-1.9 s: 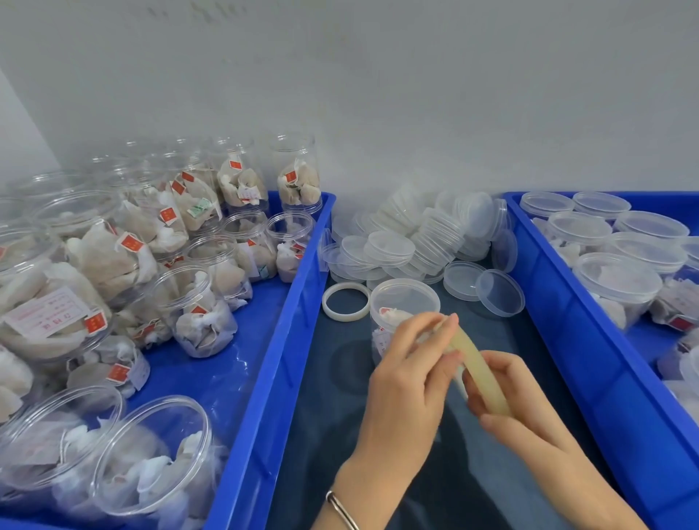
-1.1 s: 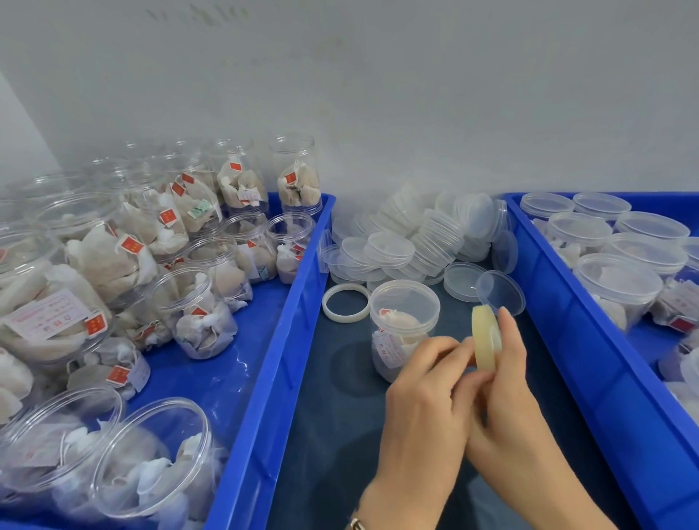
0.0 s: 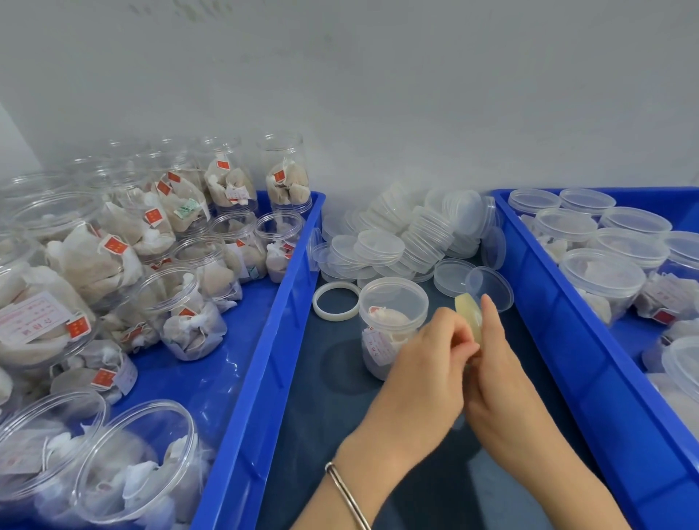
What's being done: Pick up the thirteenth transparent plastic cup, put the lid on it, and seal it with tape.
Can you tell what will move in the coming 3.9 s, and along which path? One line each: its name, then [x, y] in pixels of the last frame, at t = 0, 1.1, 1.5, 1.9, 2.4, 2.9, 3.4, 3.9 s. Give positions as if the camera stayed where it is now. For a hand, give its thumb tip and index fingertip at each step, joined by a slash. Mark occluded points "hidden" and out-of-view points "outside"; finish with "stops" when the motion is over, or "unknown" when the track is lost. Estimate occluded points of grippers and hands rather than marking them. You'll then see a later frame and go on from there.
yellowish tape roll: [470, 322] [480, 308] [495, 326] [494, 267] [503, 320] [494, 314] [478, 306] [469, 305]
left hand: [472, 343]/[472, 341] [474, 319]/[484, 313] [474, 249]/[496, 259] [447, 217]/[443, 223] [370, 344]/[367, 350] [367, 336]/[362, 343] [368, 325]/[360, 322] [352, 308]/[361, 283]
right hand: [452, 358]/[464, 292] [475, 341]/[470, 310] [508, 302]/[495, 266] [485, 271]/[515, 211] [445, 334]/[432, 304] [438, 332]/[425, 303] [437, 321]/[411, 287] [430, 316]/[409, 287]

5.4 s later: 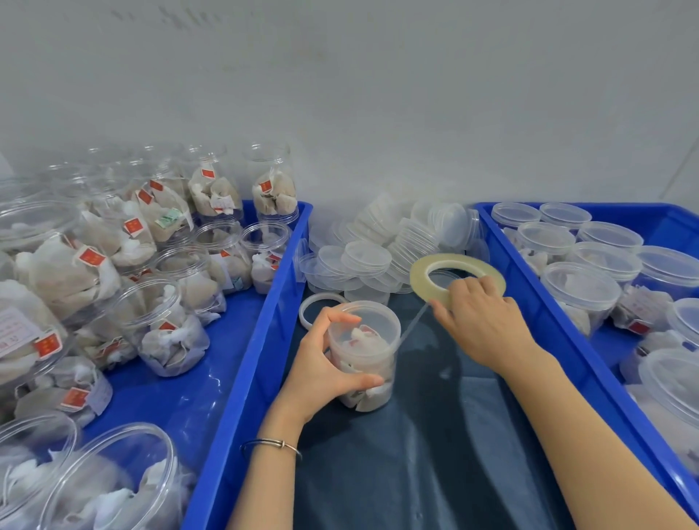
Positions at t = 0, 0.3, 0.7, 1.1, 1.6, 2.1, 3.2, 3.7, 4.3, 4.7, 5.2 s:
yellowish tape roll: [457, 280] [411, 278] [415, 292] [443, 301] [452, 290] [410, 291] [432, 297] [478, 357] [442, 357] stops
lidded clear cup with white pouch: [365, 356] [365, 356] [371, 348] [378, 349] [371, 354] [376, 359] [367, 343] [359, 325] [667, 266] [657, 312] [627, 324]
left hand: [379, 388]/[360, 329] [378, 387]/[361, 318] [375, 371]/[344, 294] [413, 341]/[358, 282] [397, 356]/[376, 295] [410, 358]/[385, 306] [400, 316]/[392, 296] [378, 287]/[369, 278] [659, 262]/[642, 244] [649, 287]/[637, 278] [598, 318]/[603, 302]
right hand: [431, 299]/[456, 301] [391, 300]/[413, 297] [404, 305]/[424, 318] [422, 325]/[443, 327] [442, 313]/[454, 317] [400, 311]/[412, 315] [410, 317]/[424, 326] [452, 370]/[466, 392] [576, 270]/[635, 230] [615, 318]/[668, 309] [592, 354]/[622, 303]

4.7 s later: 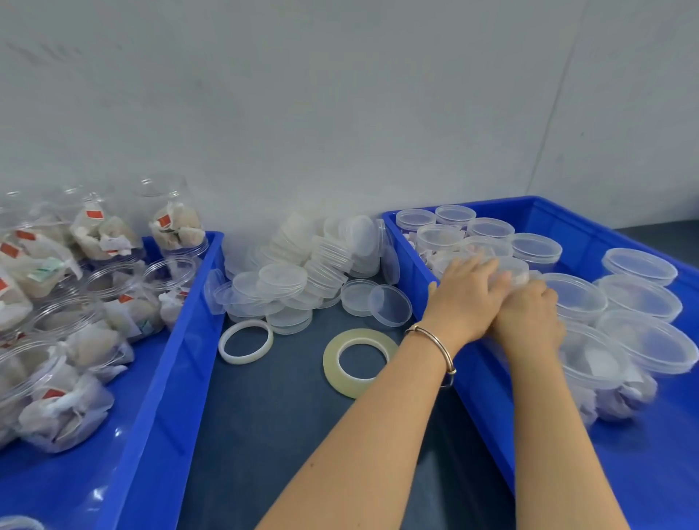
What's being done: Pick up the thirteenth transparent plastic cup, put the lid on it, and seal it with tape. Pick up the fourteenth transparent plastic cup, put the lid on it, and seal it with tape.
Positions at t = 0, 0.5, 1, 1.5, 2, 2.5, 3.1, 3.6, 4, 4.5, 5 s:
lidded clear cup with white pouch: [502, 293] [488, 306] hidden hidden hidden [483, 326] stops
clear cup with red-labelled pouch: outside outside outside outside outside [246, 326] [278, 369] [298, 361] [297, 368] [297, 374] [291, 375]
translucent round plastic lid: [390, 305] [390, 305] [390, 305] [390, 305] [390, 305] [390, 305] [388, 306] [344, 296] [289, 344] [281, 352] [282, 349]
left hand: [505, 271]/[500, 264] [476, 303]/[481, 288] [166, 297]/[171, 273] outside outside [274, 315]/[272, 307] [322, 385]/[264, 345] [330, 386]/[287, 342] [328, 377]/[291, 341] [323, 386]/[296, 344] [323, 390]/[285, 342]
right hand: [491, 300]/[529, 286] [480, 335]/[500, 286] [190, 301]/[178, 277] [39, 368]/[27, 319] [16, 365]/[63, 277] [260, 351]/[268, 347] [374, 326]/[390, 310] [369, 257]/[359, 289] [275, 310]/[279, 313] [262, 374]/[245, 344] [257, 351]/[275, 318]

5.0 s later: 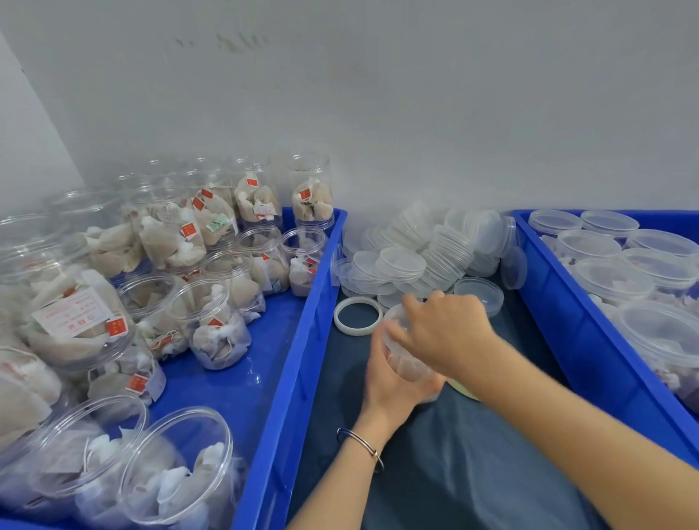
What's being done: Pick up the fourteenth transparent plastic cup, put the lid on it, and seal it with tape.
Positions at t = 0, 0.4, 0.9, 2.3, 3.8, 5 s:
yellowish tape roll: [478, 372] [478, 372] [486, 362] [519, 336] [509, 335] [509, 310]
left hand: [439, 378]/[408, 323] [454, 360]/[423, 328] [444, 316]/[415, 270] [492, 307]/[487, 311] [395, 348]/[382, 326] [423, 377]/[388, 324]
right hand: [386, 324]/[401, 297] [372, 338]/[361, 313] [473, 382]/[476, 374] [509, 342]/[520, 342] [468, 344]/[452, 323] [489, 321]/[517, 333]

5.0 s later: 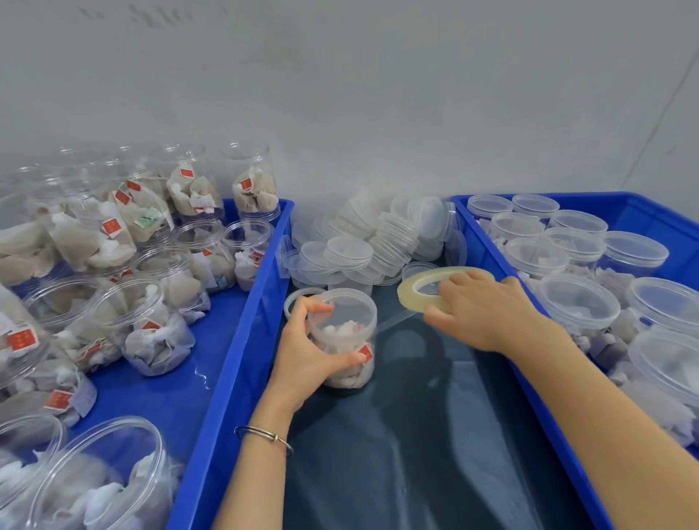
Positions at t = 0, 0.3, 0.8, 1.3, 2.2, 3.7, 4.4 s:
yellowish tape roll: [446, 291] [412, 280] [415, 290] [416, 292] [397, 283] [402, 277] [413, 279]
clear cup with red-labelled pouch: [343, 339] [360, 347] [365, 340] [358, 336] [356, 340] [361, 336] [362, 334]
translucent round plastic lid: [342, 314] [359, 321] [366, 314] [355, 310] [356, 310] [358, 308] [360, 306]
left hand: [369, 361]/[334, 313] [377, 375]/[351, 321] [373, 364]/[337, 294] [390, 330]/[339, 286] [375, 350]/[351, 291] [392, 307]/[383, 288] [395, 300]/[382, 291]
right hand: [428, 303]/[453, 311] [394, 296]/[413, 296] [399, 304]/[421, 313] [406, 312]/[429, 314] [387, 298]/[408, 300] [394, 295]/[408, 296] [399, 296]/[414, 298]

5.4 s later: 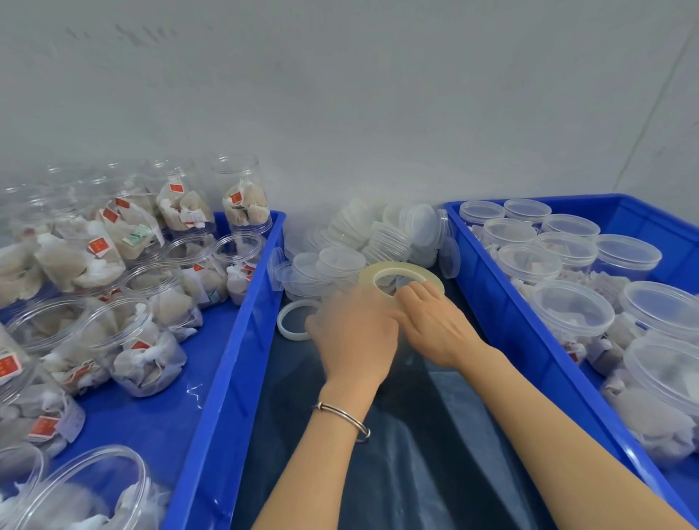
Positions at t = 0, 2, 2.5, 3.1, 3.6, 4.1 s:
yellowish tape roll: [400, 285] [412, 364] stops
clear cup with red-labelled pouch: [358, 348] hidden hidden [602, 314] [575, 310] [578, 306]
translucent round plastic lid: [356, 319] hidden hidden [608, 291] [582, 290] [587, 287]

